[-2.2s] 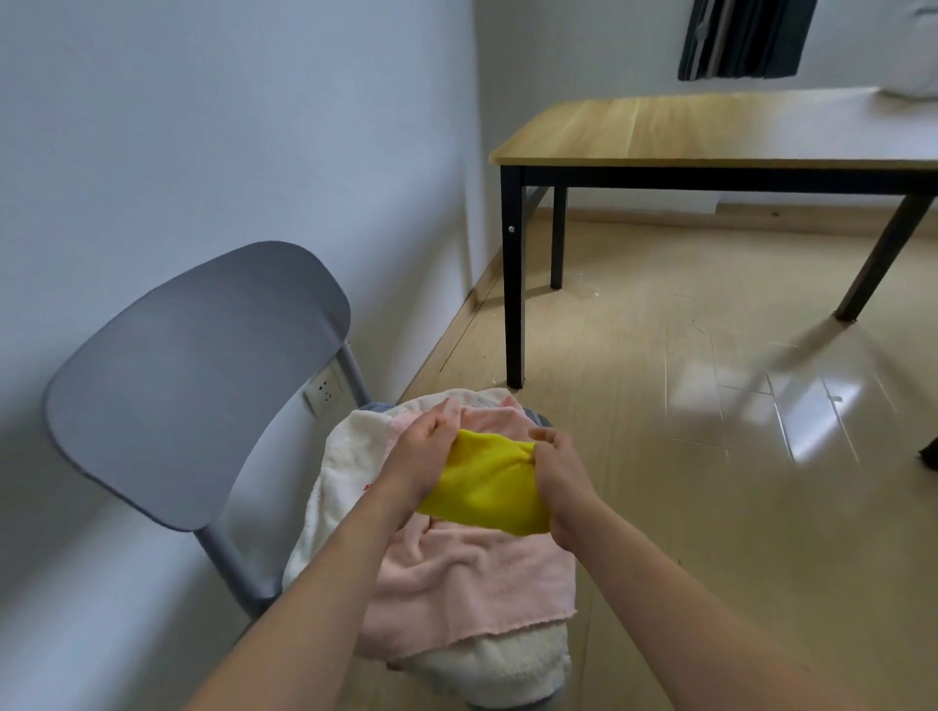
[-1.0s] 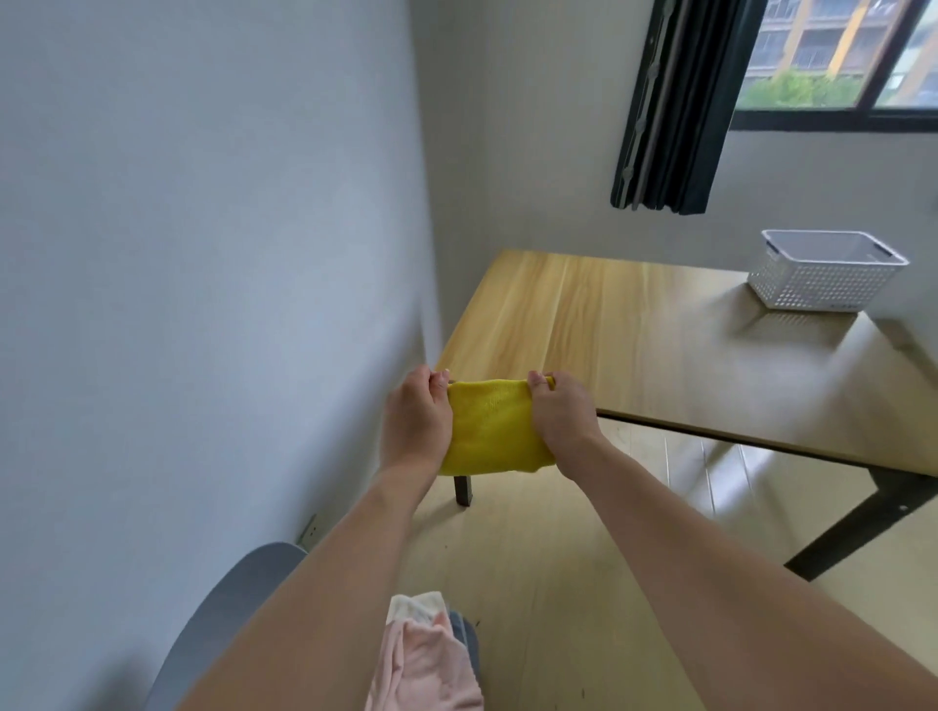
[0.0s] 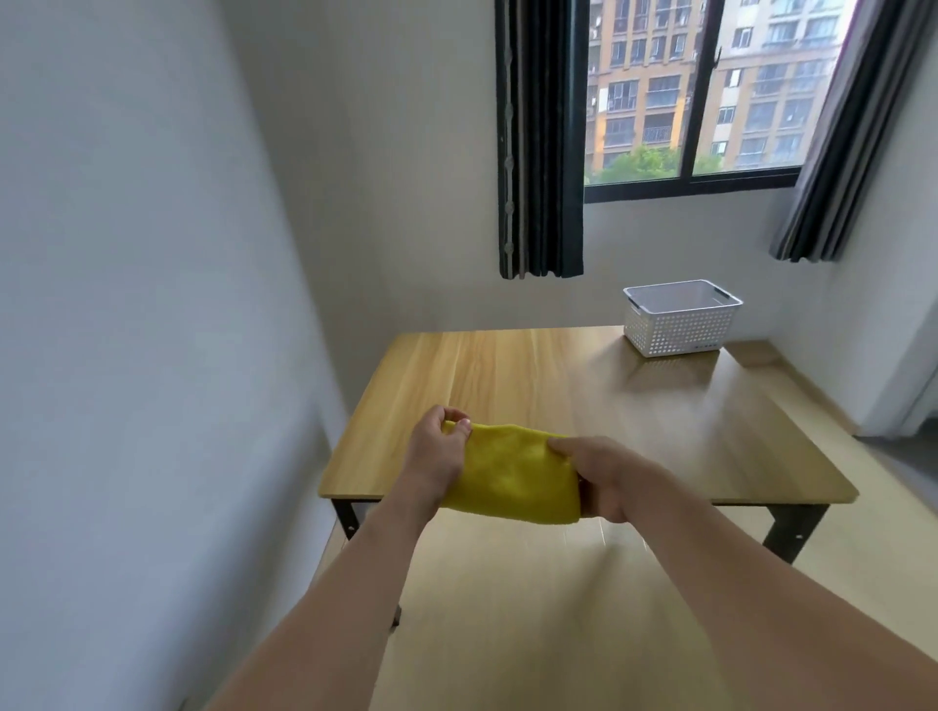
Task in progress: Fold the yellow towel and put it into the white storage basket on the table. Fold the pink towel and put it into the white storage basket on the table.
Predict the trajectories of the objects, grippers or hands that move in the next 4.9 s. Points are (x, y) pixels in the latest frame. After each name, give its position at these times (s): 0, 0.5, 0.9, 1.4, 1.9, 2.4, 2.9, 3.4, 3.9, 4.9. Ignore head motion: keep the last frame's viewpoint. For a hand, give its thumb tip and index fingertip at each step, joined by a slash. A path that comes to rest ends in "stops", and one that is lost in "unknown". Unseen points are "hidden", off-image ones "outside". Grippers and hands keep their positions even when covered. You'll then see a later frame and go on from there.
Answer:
yellow towel: (511, 474) (674, 360) (718, 310) (825, 298) (767, 269) (691, 280) (670, 326) stops
left hand: (463, 413)/(468, 417) (631, 322)/(632, 340) (687, 281)/(686, 296) (802, 284)/(803, 291) (750, 271)/(754, 271) (680, 286)/(680, 286) (665, 331)/(659, 337) (665, 336)/(654, 344) (675, 270)/(664, 271) (730, 259)/(706, 253)
right hand: (545, 443)/(540, 459) (700, 332)/(694, 340) (740, 279)/(731, 288) (833, 266)/(826, 273) (759, 242)/(751, 246) (678, 261)/(670, 265) (653, 311)/(647, 315) (659, 319)/(647, 322) (686, 266)/(673, 266) (751, 251)/(726, 244)

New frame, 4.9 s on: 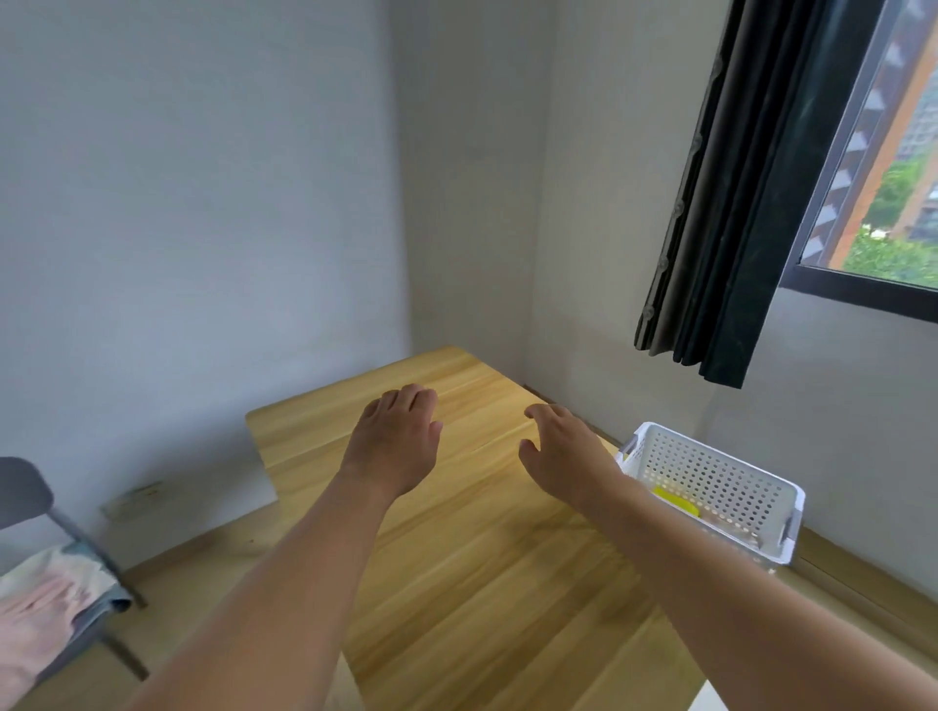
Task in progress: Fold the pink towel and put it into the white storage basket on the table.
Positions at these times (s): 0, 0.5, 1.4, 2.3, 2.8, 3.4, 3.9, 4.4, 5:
plain pink towel: (32, 630) (32, 630) (32, 630) (32, 630) (18, 632) outside outside outside outside
left hand: (438, 418)/(431, 393) (133, 428)/(146, 403) outside outside (60, 563)/(59, 569) outside outside outside outside
right hand: (525, 435)/(527, 405) (226, 440)/(254, 408) outside (2, 502)/(31, 495) (84, 590)/(73, 606) outside outside outside outside

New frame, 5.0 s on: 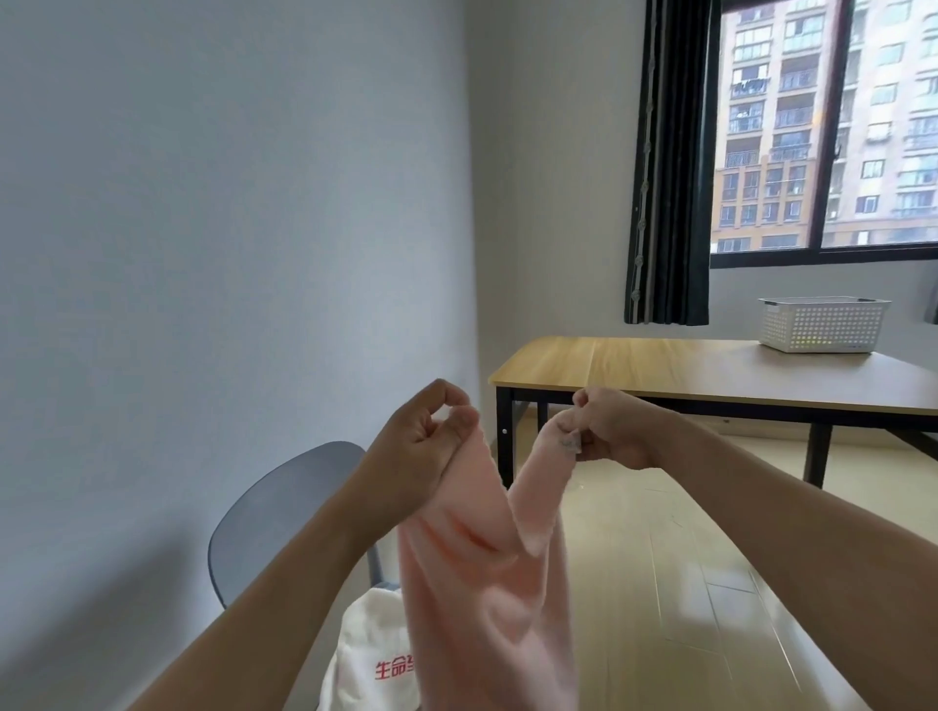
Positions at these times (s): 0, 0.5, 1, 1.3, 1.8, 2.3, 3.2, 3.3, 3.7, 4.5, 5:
plain pink towel: (488, 579) (468, 585) (452, 575) (449, 567) (456, 575) (518, 594) (446, 554) (451, 552) (454, 548) (477, 552) (474, 594)
left hand: (476, 402)/(474, 426) (465, 451)/(468, 459) (465, 442)/(453, 429) (468, 431)/(445, 413) (483, 456)/(460, 429) (545, 544)/(489, 470) (385, 425)/(382, 430) (406, 411)/(384, 434) (404, 385)/(392, 419) (419, 397)/(391, 424) (437, 440)/(428, 445)
right hand: (565, 431)/(561, 422) (547, 437)/(544, 437) (506, 433)/(517, 426) (512, 439)/(497, 445) (488, 448)/(494, 465) (492, 436)/(496, 434) (508, 414)/(510, 425) (510, 415)/(514, 427) (507, 419)/(507, 406) (519, 416)/(547, 423) (533, 446)/(532, 450)

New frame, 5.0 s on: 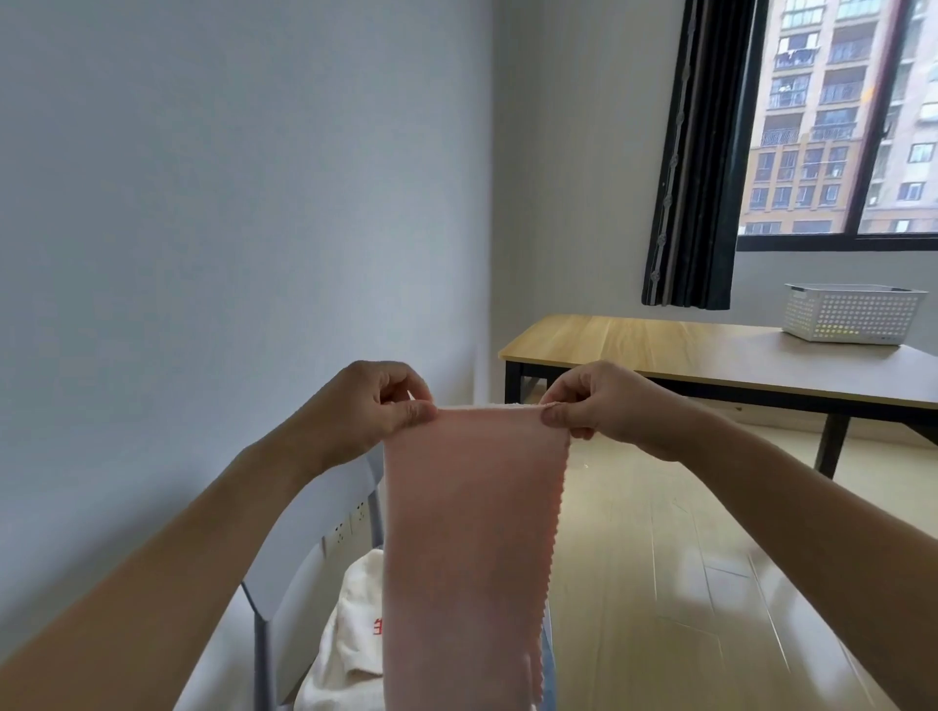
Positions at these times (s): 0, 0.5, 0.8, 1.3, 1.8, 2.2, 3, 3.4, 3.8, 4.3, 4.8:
plain pink towel: (469, 560) (495, 537) (474, 448) (463, 676) (435, 660) (438, 673) (452, 581) (474, 682) (462, 665) (451, 668) (462, 671)
left hand: (440, 406)/(431, 411) (440, 409)/(431, 417) (432, 375)/(425, 382) outside (376, 623)/(369, 628) (374, 621)/(373, 609) (415, 605)/(414, 599) outside (428, 689)/outside (396, 664)/(393, 668) (405, 666)/(399, 680)
right hand: (539, 417)/(538, 422) (536, 396)/(531, 397) (528, 369)/(521, 367) (528, 645)/(517, 652) (450, 569)/(449, 573) (440, 593)/(437, 587) (491, 565)/(497, 561) (547, 693)/(549, 689) (509, 643)/(514, 641) (473, 615)/(478, 608) (489, 614)/(488, 617)

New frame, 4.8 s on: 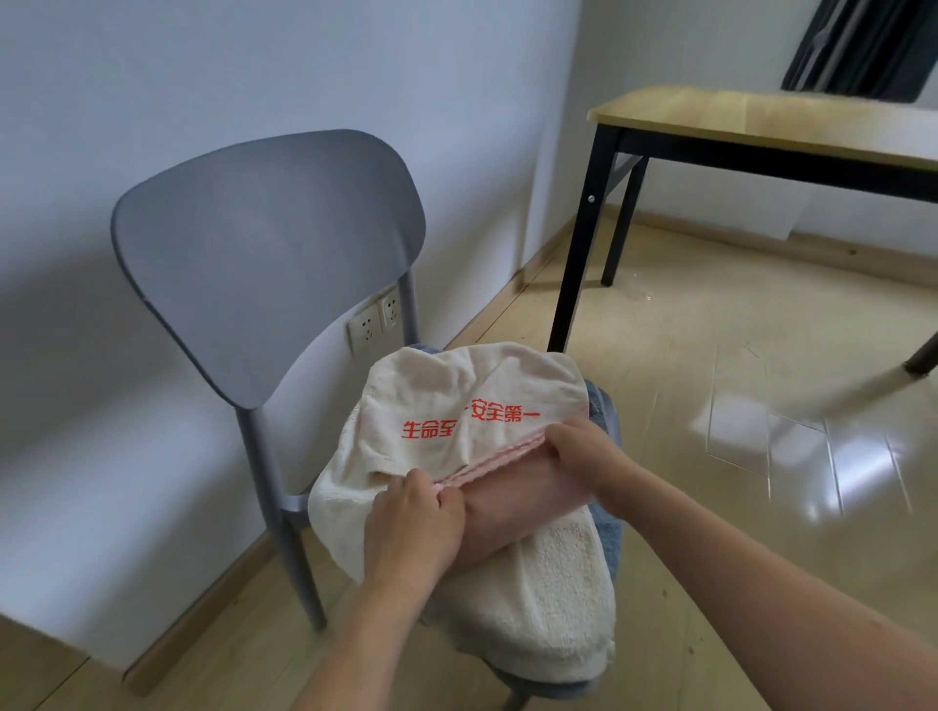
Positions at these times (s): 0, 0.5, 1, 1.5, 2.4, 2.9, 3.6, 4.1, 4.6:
plain pink towel: (513, 495) (650, 432) (663, 306) outside outside outside outside outside outside
left hand: (440, 482)/(431, 493) (541, 365)/(564, 388) (597, 251)/(595, 282) outside outside outside outside outside outside
right hand: (553, 437)/(553, 441) (684, 367)/(645, 403) (711, 262)/(694, 297) outside outside outside outside outside outside

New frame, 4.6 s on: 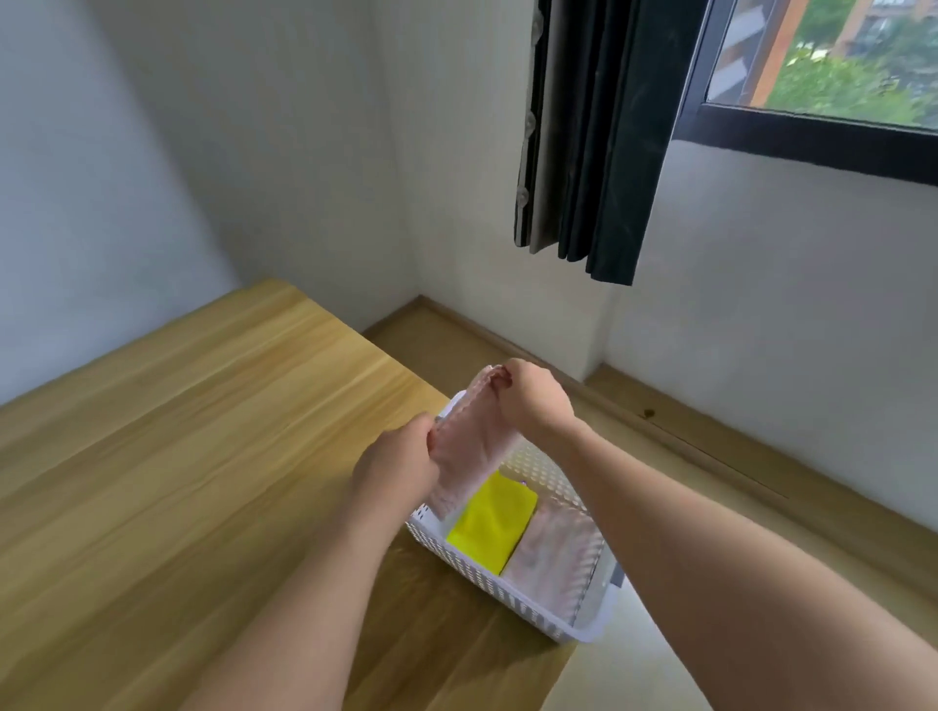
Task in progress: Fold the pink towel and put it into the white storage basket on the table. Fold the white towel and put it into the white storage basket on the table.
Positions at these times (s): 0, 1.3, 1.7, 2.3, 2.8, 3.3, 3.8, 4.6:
plain pink towel: (469, 444) (465, 478) (467, 475) (403, 549) outside hidden hidden hidden
left hand: (416, 454)/(428, 452) (452, 521)/(450, 521) (447, 511)/(446, 515) (288, 533)/(291, 510) outside outside outside outside
right hand: (505, 376)/(503, 388) (481, 484)/(469, 457) (488, 475)/(472, 448) (362, 535)/(366, 478) (52, 701)/(98, 583) outside outside outside

